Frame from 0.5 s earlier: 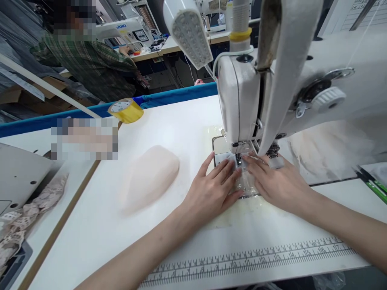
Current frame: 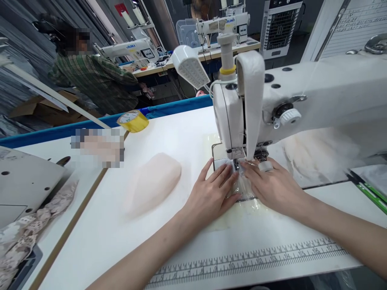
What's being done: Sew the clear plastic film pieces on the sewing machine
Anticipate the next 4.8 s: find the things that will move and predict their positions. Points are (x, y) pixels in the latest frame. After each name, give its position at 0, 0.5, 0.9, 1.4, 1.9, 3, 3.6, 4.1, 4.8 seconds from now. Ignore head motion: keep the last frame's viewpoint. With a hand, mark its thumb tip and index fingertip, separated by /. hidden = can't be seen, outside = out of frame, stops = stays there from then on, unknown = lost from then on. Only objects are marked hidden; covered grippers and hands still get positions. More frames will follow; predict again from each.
translucent plastic film piece: (236, 171) (238, 176) (237, 175) (237, 173) (237, 173) (237, 172) (237, 171) (236, 167) (237, 161)
left hand: (241, 196)/(240, 174) (235, 194)/(239, 192) (237, 193)/(241, 181) (233, 192)/(240, 178) (233, 191)/(239, 177) (239, 202)/(240, 185) (238, 195)/(238, 178) (240, 194)/(236, 173) (237, 186)/(234, 164)
right hand: (256, 179)/(245, 175) (251, 197)/(244, 186) (253, 185)/(246, 192) (253, 187)/(245, 194) (253, 186)/(244, 192) (251, 186)/(242, 186) (257, 178)/(242, 178) (257, 175)/(242, 175) (259, 172)/(245, 170)

